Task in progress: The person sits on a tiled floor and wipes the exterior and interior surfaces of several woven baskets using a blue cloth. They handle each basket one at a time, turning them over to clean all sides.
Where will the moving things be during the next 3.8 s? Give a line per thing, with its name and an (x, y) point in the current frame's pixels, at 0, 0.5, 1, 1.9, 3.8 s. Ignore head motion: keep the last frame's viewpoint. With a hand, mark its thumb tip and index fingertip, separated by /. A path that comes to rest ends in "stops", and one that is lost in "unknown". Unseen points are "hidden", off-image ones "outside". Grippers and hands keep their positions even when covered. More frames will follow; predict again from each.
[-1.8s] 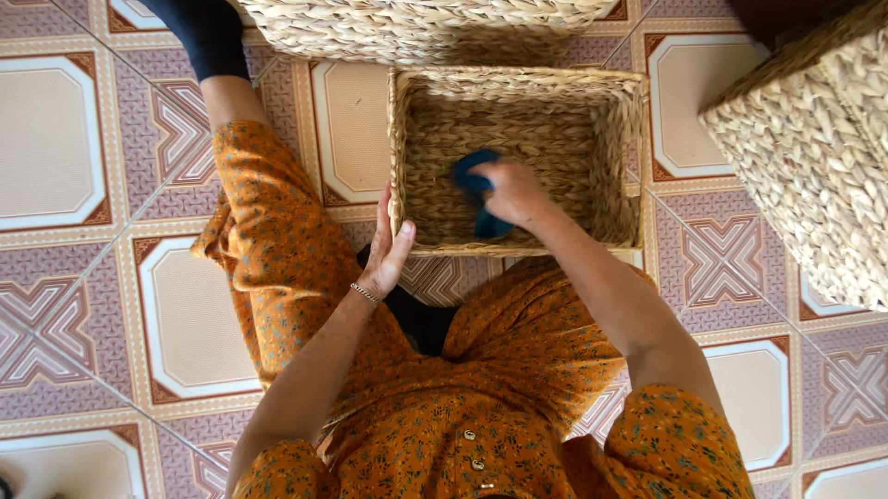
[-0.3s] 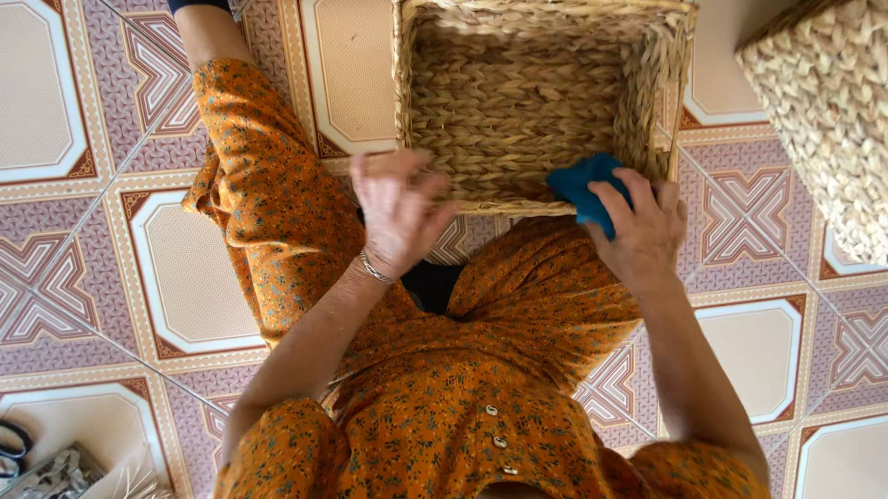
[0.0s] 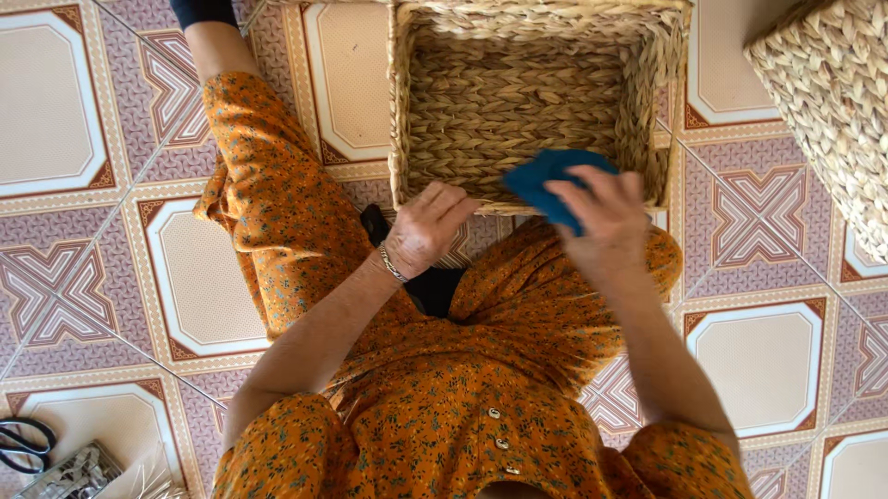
small rectangular woven basket: (533, 108) (528, 120) (546, 116) (530, 54) (539, 16)
blue cloth: (558, 184) (572, 193) (529, 192) outside (419, 40)
left hand: (458, 213)/(469, 203) (451, 219)/(467, 210) (464, 204)/(470, 206) (448, 175)/(379, 14) (440, 147)/(353, 0)
right hand: (559, 217)/(546, 187) (578, 232)/(571, 198) (544, 211)/(536, 193) (634, 38)/outside (401, 115)/(412, 77)

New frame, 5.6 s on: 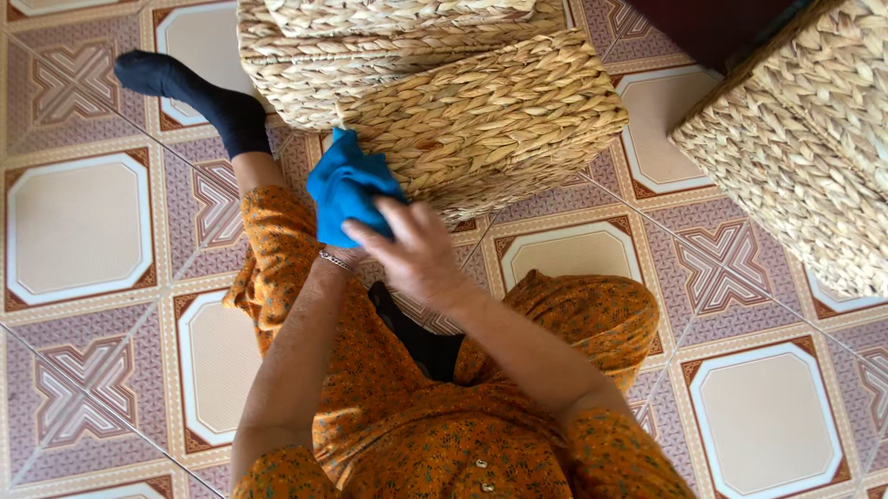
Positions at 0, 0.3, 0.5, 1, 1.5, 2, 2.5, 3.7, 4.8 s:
small rectangular woven basket: (480, 125) (480, 134) (488, 139) (490, 131) (491, 134) (493, 146) (492, 145) (484, 181) (470, 174)
blue cloth: (352, 190) (558, 102) (589, 82) (496, 98) (446, 131) (586, 85) (557, 77) (640, 165) (598, 148)
left hand: (401, 204)/(385, 177) (423, 216)/(357, 136) (439, 225)/(368, 146) (432, 222)/(361, 147) (429, 220)/(357, 145) (433, 224)/(365, 151) (436, 224)/(367, 150) (415, 249)/(374, 225) (389, 197)/(361, 185)
right hand: (374, 229)/(356, 218) (575, 125)/(576, 107) (571, 117)/(570, 89) (519, 143)/(509, 127) (452, 180)/(442, 157) (578, 107)/(605, 66) (540, 103)/(546, 73) (637, 164)/(656, 140) (597, 179)/(599, 147)

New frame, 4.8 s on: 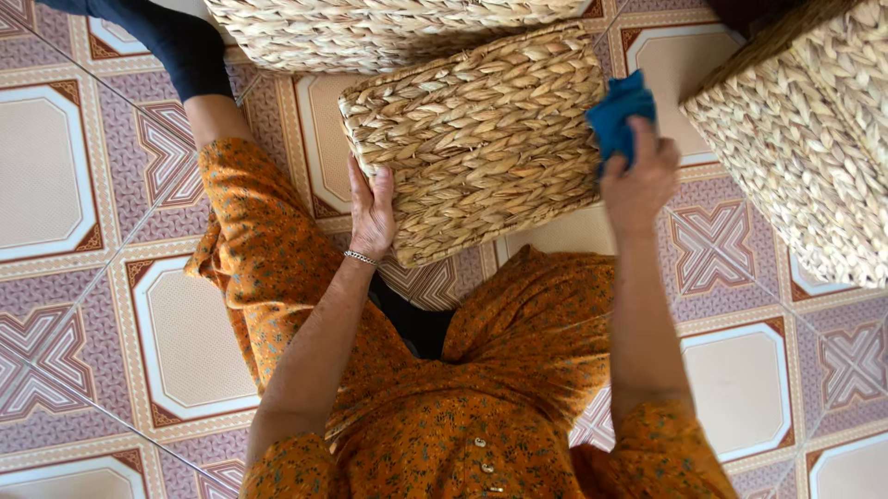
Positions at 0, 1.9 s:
blue cloth: (622, 119) (553, 72)
left hand: (383, 171)/(350, 153) (440, 246)/(362, 195)
right hand: (617, 154)/(624, 119) (550, 118)/(548, 83)

